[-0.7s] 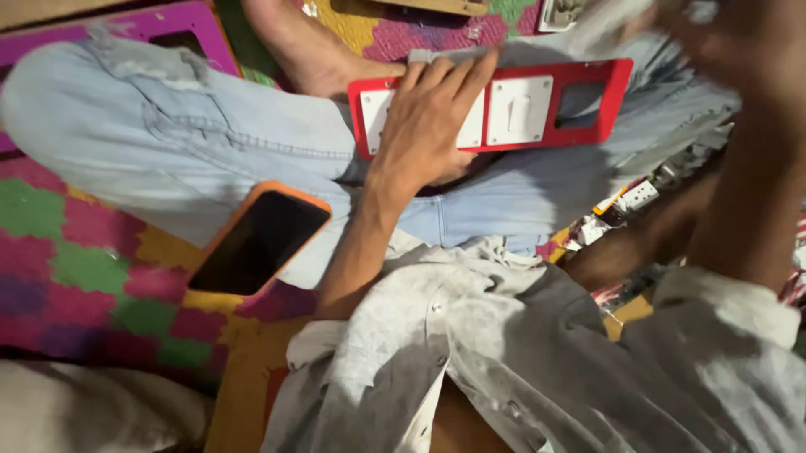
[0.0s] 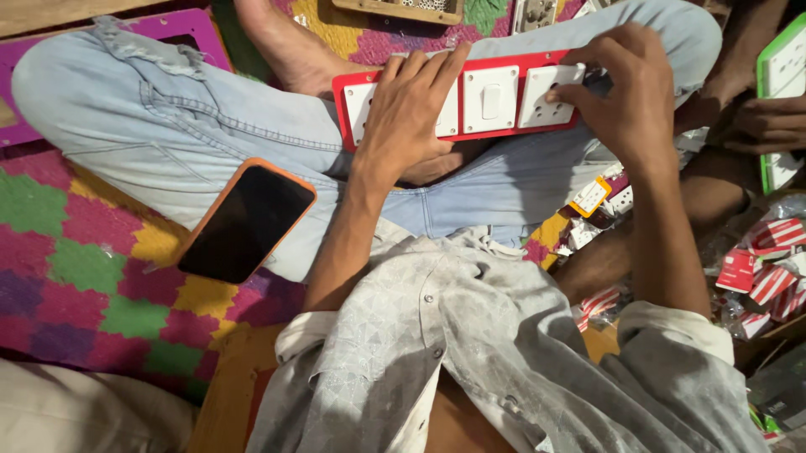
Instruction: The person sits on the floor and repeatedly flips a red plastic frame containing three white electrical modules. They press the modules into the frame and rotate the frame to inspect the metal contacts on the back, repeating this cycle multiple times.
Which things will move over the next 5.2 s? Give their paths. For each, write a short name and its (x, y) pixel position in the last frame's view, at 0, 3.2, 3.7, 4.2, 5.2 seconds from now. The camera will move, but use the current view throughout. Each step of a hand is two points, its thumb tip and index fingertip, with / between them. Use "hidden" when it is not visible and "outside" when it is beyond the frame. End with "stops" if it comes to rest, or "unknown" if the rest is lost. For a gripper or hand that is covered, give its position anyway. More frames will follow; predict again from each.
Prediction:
red plastic switchboard frame: (474, 99) (417, 165) stops
white socket module: (549, 97) (480, 122) (482, 123) (484, 125) (489, 126)
left hand: (442, 141)/(462, 42) (448, 181)/(440, 120) (449, 181)/(443, 120) (450, 183)/(446, 121) (453, 186)/(453, 123)

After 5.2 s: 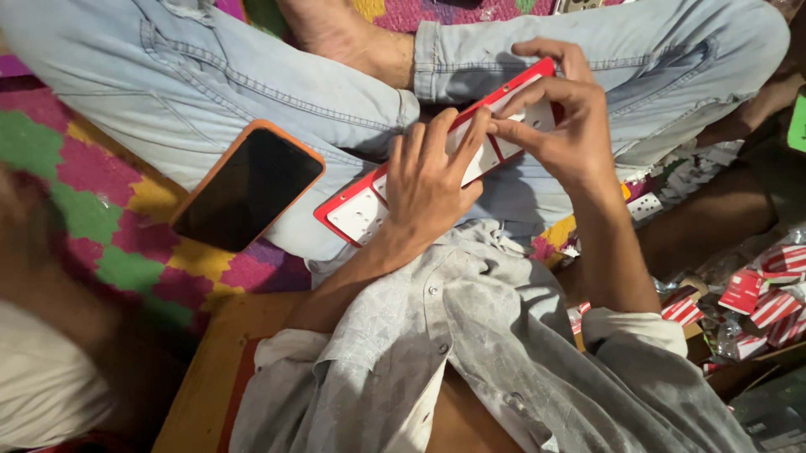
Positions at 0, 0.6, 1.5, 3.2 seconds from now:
red plastic switchboard frame: (441, 154) (440, 163) (441, 155) (383, 74)
white socket module: (521, 116) (521, 122) (520, 121) outside
left hand: (472, 175)/(484, 108) (471, 178)/(488, 119) (475, 176)/(491, 117) (339, 83)/(412, 23)
right hand: (486, 130)/(506, 109) (489, 117)/(532, 92) (542, 111)/(561, 52) outside

